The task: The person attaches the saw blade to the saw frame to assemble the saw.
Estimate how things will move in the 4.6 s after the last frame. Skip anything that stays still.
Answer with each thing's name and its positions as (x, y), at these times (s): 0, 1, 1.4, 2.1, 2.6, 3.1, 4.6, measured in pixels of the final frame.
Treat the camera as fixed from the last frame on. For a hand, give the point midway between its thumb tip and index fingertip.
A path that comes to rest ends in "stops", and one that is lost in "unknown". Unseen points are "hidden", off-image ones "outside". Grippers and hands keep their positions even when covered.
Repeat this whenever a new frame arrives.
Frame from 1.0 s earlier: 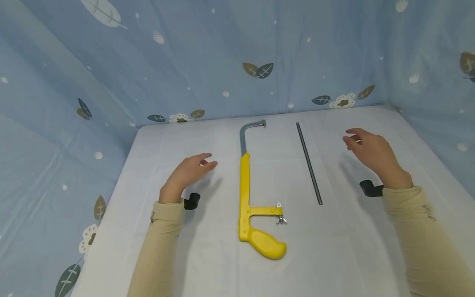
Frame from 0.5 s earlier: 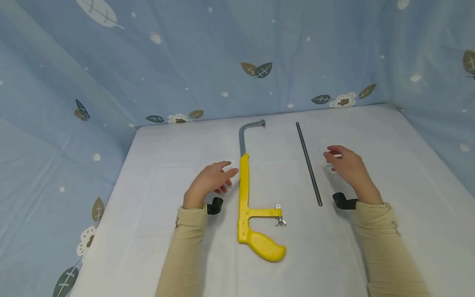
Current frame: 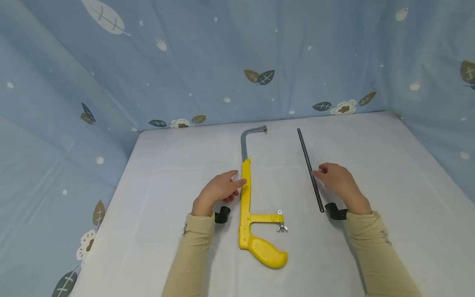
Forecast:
thin metal saw blade: (310, 170) (306, 171) (305, 171) (302, 172) (300, 162) (288, 158) (272, 166)
left hand: (240, 178) (247, 186) (247, 186) (247, 187) (246, 182) stops
right hand: (317, 171) (314, 183) (315, 184) (314, 184) (308, 178) (290, 170) (274, 175)

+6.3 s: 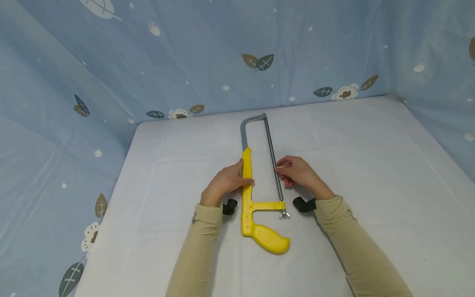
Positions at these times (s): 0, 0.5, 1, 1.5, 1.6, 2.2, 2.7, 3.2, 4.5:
right hand: (275, 169) (277, 171) (284, 206) (286, 222) stops

